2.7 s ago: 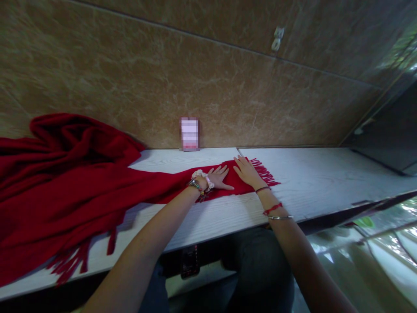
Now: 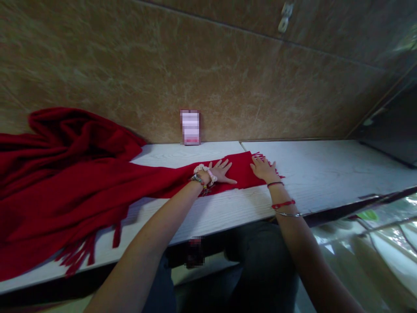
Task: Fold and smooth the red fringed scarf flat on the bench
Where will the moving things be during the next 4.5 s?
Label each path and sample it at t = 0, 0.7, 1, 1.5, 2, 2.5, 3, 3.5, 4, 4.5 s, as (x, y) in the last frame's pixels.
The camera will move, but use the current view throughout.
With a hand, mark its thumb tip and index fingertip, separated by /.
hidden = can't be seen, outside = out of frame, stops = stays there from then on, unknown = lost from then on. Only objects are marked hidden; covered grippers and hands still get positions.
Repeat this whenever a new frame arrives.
red fringed scarf: (169, 181) (170, 182) (171, 181) (170, 181) (180, 182) (166, 180) (167, 183) (158, 179) stops
right hand: (251, 164)/(252, 158) (253, 172)/(252, 162) (251, 177)/(249, 169) (241, 170)/(238, 158) (203, 193)/(200, 180) (200, 196)/(192, 184) (210, 184)/(195, 174) (210, 182)/(202, 175) (212, 179)/(207, 178) (212, 185)/(205, 173)

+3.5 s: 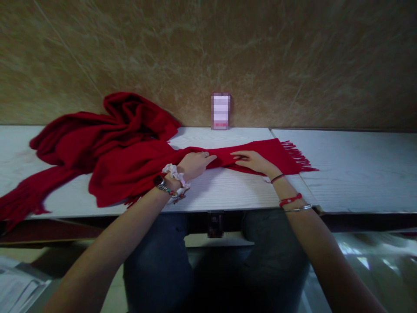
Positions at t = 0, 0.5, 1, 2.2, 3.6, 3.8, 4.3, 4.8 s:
left hand: (207, 164)/(216, 157) (204, 156)/(213, 149) (198, 160)/(211, 152) (221, 170)/(226, 160) (214, 163)/(224, 161) (215, 164)/(224, 160) (215, 164)/(224, 162) (222, 166)/(227, 158)
right hand: (235, 163)/(228, 156) (237, 161)/(233, 159) (237, 166)/(231, 155) (242, 164)/(234, 158) (240, 168)/(234, 160) (240, 166)/(236, 161) (239, 167)/(236, 163) (239, 163)/(237, 164)

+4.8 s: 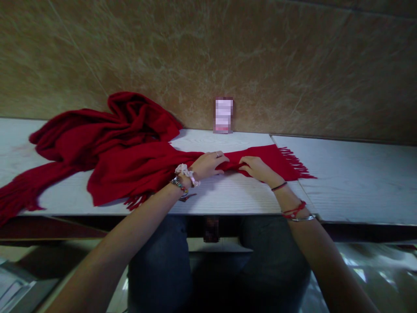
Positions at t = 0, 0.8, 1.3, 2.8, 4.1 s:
left hand: (223, 169)/(228, 162) (221, 172)/(227, 164) (221, 166)/(221, 164) (217, 166)/(221, 164) (213, 167)/(217, 164)

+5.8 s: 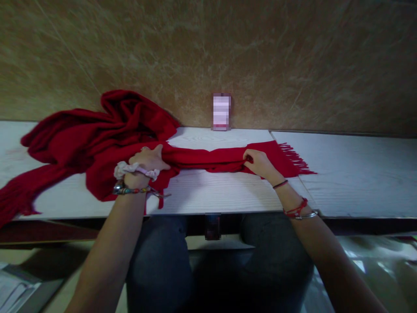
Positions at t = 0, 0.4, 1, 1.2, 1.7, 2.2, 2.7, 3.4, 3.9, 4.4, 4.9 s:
red fringed scarf: (192, 158) (194, 160) (218, 153) (222, 153) (225, 153) (220, 149) (219, 146) (218, 146) (214, 152) (212, 150) (210, 157)
right hand: (247, 163)/(244, 162) (246, 163)/(243, 162) (244, 166)/(242, 166) (244, 167)/(242, 166) (242, 162)/(242, 161) (238, 164)/(241, 163) (240, 167)/(239, 162) (244, 168)/(240, 162) (248, 167)/(244, 162) stops

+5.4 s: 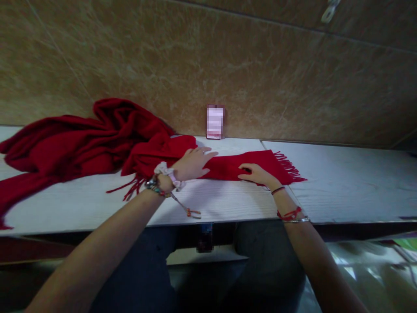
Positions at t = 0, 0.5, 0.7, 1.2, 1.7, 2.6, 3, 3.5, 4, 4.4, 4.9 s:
red fringed scarf: (208, 166) (205, 166) (203, 166) (201, 166) (200, 165) stops
left hand: (205, 170)/(214, 155) (219, 168)/(226, 158) (219, 168)/(225, 163) (224, 172)/(230, 159) (226, 174)/(227, 170) (225, 171)/(228, 166) (224, 172)/(228, 169) (224, 175)/(228, 166) (224, 173)/(226, 170) (221, 171)/(226, 171) (216, 169)/(226, 171)
right hand: (238, 177)/(235, 172) (238, 174)/(235, 170) (237, 174)/(236, 172) (238, 172)/(236, 170) (237, 172)/(237, 172) (238, 170)/(238, 170) (240, 167)/(239, 168) (237, 170)/(238, 172) (237, 172)/(238, 172) (239, 173)/(234, 174) (241, 174)/(235, 173)

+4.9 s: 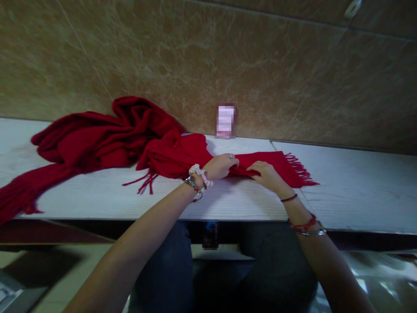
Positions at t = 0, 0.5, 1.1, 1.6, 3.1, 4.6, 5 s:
red fringed scarf: (208, 161) (209, 161) (209, 161) (209, 162) (224, 162) (226, 170) (224, 171)
left hand: (226, 167)/(236, 170) (233, 170)/(237, 172) (234, 176)/(237, 176) (233, 178)/(235, 177) (231, 176)/(234, 174) (186, 155)/(191, 142) (184, 163)/(183, 145)
right hand: (251, 174)/(244, 172) (249, 174)/(245, 173) (249, 175)/(247, 176) (252, 176)/(249, 178) (275, 176)/(272, 167) (248, 182)/(241, 173) (248, 183)/(242, 173)

